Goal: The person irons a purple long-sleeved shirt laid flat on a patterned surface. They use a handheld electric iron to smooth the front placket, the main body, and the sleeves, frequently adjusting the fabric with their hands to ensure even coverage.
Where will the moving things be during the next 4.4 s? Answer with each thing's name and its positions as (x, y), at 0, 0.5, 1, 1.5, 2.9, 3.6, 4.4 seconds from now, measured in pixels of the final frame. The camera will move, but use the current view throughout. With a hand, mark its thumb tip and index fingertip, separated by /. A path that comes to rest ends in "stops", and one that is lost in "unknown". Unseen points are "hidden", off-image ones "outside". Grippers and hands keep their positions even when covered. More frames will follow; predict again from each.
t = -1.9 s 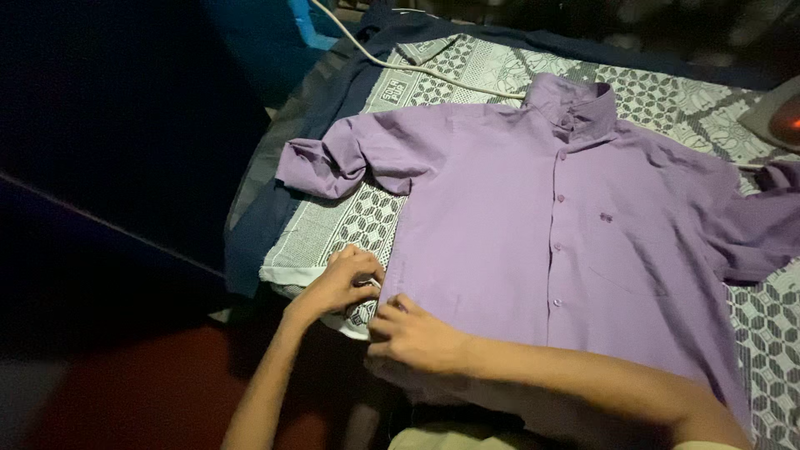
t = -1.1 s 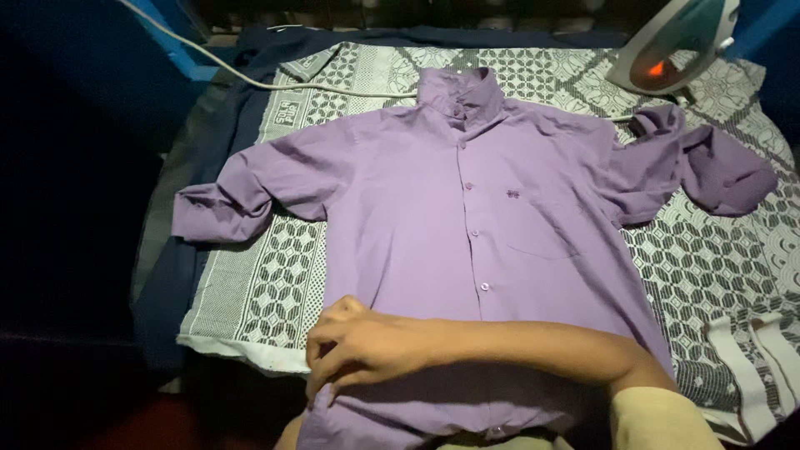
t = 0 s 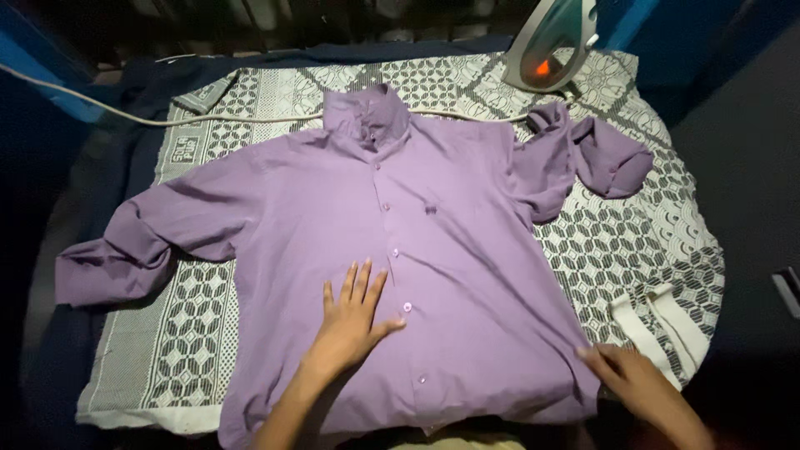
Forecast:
purple long-sleeved shirt: (399, 266) (389, 260) (391, 258) (394, 233) stops
teal and white electric iron: (551, 44) (551, 44) (551, 44) (551, 44) (518, 11) (429, 128) (428, 119)
left hand: (403, 324)/(383, 266) (450, 322)/(417, 259) (434, 298)/(409, 240) (421, 143)/(398, 119) (370, 220)/(355, 191) (367, 220)/(354, 193) (382, 112)/(362, 96)
right hand: (580, 357)/(587, 365) (519, 183)/(532, 161) (521, 157)/(524, 143) (443, 138)/(442, 121) (558, 24)/outside (457, 143)/(421, 135) (421, 118)/(425, 112)

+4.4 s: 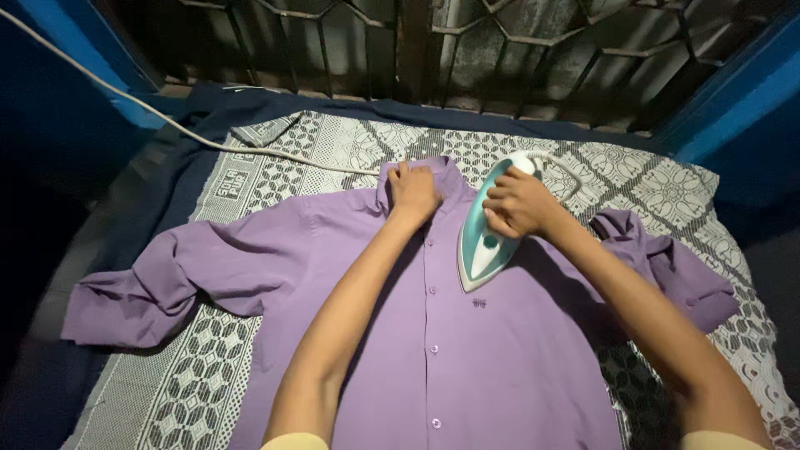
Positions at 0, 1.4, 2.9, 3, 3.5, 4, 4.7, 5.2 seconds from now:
purple long-sleeved shirt: (432, 328) (435, 331) (431, 350) stops
teal and white electric iron: (495, 222) (507, 201) (536, 250) (545, 243) (557, 244) (572, 275) (560, 360) (543, 310)
left hand: (440, 193)/(423, 173) (425, 188)/(417, 185) (469, 266)/(458, 233) (470, 267)/(459, 234) (471, 266)/(460, 234) (470, 267)/(459, 234) (466, 396)/(449, 337) (465, 402)/(448, 338)
right hand: (487, 218)/(491, 211) (495, 174)/(501, 178) (538, 251)/(537, 243) (549, 248)/(544, 238) (556, 249)/(566, 239) (578, 288)/(588, 275) (574, 368)/(576, 346) (544, 317)/(551, 300)

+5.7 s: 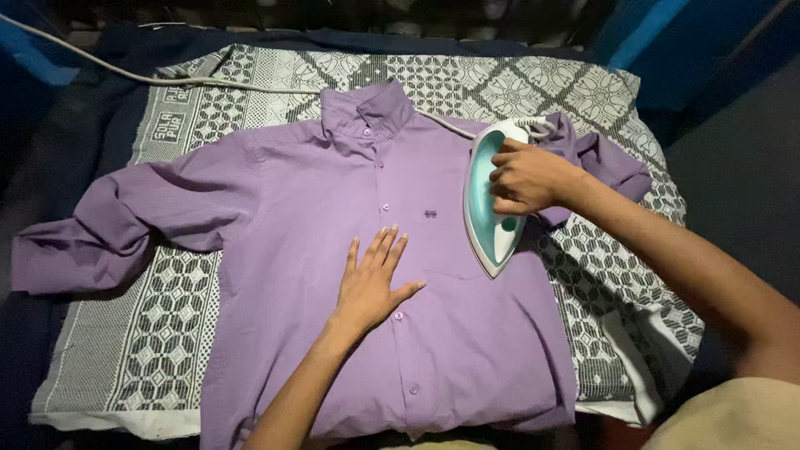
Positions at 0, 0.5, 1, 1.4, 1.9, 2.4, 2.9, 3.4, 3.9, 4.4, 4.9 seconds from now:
teal and white electric iron: (498, 198) (497, 221) (465, 219) (443, 236) (433, 229) (434, 230) (471, 236) (474, 205) (432, 164) (433, 178) (438, 181)
left hand: (422, 285)/(402, 235) (420, 284)/(401, 233) (401, 260)/(387, 228) (391, 260)/(384, 229) (365, 257)/(376, 222) (371, 251)/(379, 222) (379, 252)/(382, 228) (377, 252)/(381, 229) (371, 252)/(374, 228) (368, 246)/(373, 225) (368, 245)/(374, 225)
right hand: (497, 208)/(508, 195) (500, 227)/(508, 215) (464, 229)/(461, 211) (443, 245)/(447, 230) (425, 239)/(431, 225) (423, 240)/(435, 227) (465, 247)/(483, 235) (470, 207)/(472, 197) (421, 162)/(429, 154) (413, 175)/(421, 166) (420, 177)/(435, 167)

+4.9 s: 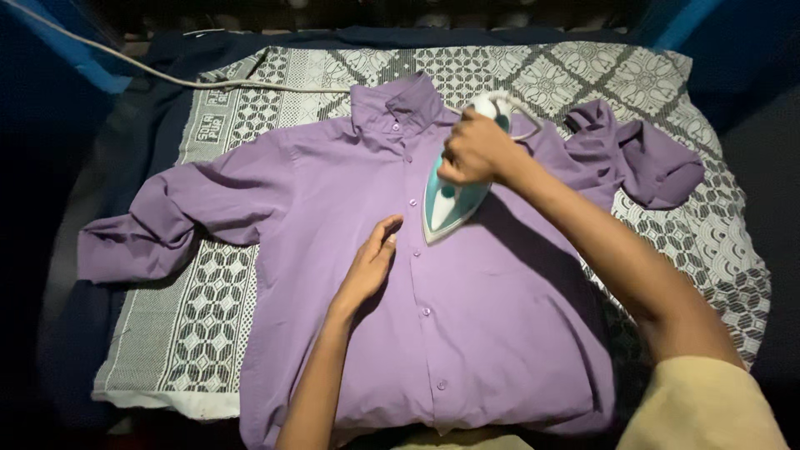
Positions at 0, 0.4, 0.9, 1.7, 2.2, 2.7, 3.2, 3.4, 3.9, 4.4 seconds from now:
purple long-sleeved shirt: (416, 259) (416, 259) (416, 259) (416, 259) (416, 259) (416, 259) (411, 242) (409, 247) (415, 246) (405, 251)
teal and white electric iron: (462, 171) (484, 203) (512, 261) (536, 259) (545, 238) (525, 220) (362, 219) (362, 233) (363, 180) (360, 202)
left hand: (393, 237)/(399, 218) (394, 239)/(400, 219) (400, 240)/(403, 220) (453, 202)/(449, 175) (469, 201)/(452, 174) (299, 192)/(269, 178) (244, 206)/(218, 209) (227, 198)/(211, 198) (224, 195)/(223, 192) (221, 196)/(195, 193)
right hand: (443, 168)/(459, 157) (474, 207)/(490, 198) (507, 276)/(522, 258) (534, 274)/(543, 257) (544, 251)/(556, 238) (530, 213)/(526, 202) (364, 223)/(359, 203) (361, 241)/(369, 221) (354, 187)/(355, 172) (353, 211)/(357, 196)

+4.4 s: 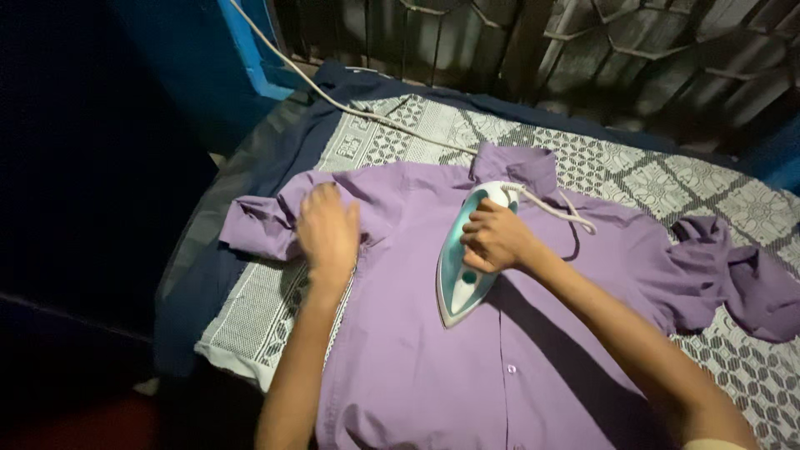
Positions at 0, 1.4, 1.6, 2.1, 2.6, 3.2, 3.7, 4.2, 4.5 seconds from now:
purple long-sleeved shirt: (505, 312) (503, 295) (505, 292) (509, 293) (505, 291) (507, 296) (503, 305) stops
teal and white electric iron: (474, 252) (455, 231) (457, 203) (454, 184) (441, 179) (435, 168) (426, 180) (438, 232) (443, 204)
left hand: (354, 210)/(336, 200) (399, 195)/(389, 166) (380, 179)/(366, 174) (373, 172)/(362, 177) (368, 167)/(361, 177) (368, 167)/(361, 176) (367, 170)/(359, 179) stops
right hand: (466, 259)/(471, 246) (459, 238)/(465, 223) (451, 204)/(454, 191) (448, 181)/(452, 171) (433, 177)/(438, 169) (423, 164)/(431, 158) (417, 180)/(423, 171) (432, 241)/(445, 230) (434, 206)/(444, 198)

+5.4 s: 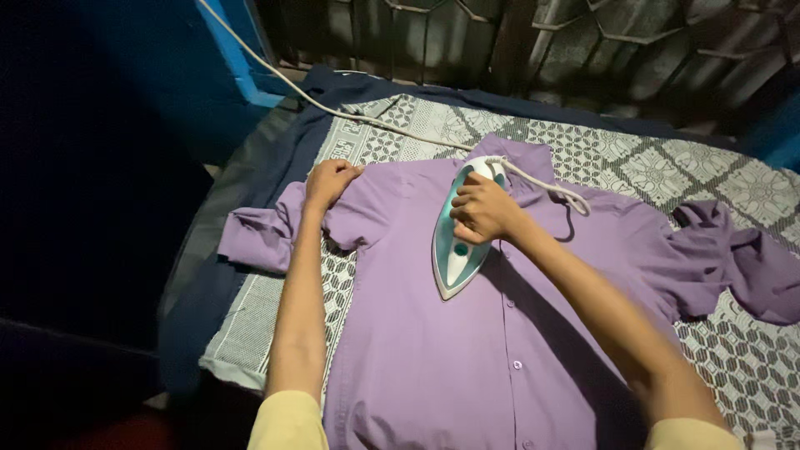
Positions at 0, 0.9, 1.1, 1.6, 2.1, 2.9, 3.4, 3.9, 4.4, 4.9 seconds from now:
teal and white electric iron: (466, 228) (437, 281) (442, 276) (428, 279) (410, 266) (400, 249) (397, 266) (414, 251) (481, 302) (479, 237)
left hand: (362, 169)/(351, 178) (364, 309)/(346, 309) (353, 305)/(346, 302) (345, 303)/(340, 302) (343, 305)/(341, 305) (340, 362)/(334, 366) (328, 367)/(324, 373) (330, 363)/(320, 373) (394, 281)/(390, 256) (409, 289)/(393, 257)
right hand: (456, 230)/(464, 220) (430, 289)/(432, 273) (431, 282)/(439, 267) (412, 286)/(418, 269) (399, 274)/(403, 258) (373, 252)/(390, 242) (361, 269)/(382, 256) (382, 255)/(405, 241) (470, 312)/(482, 294) (475, 242)/(477, 231)

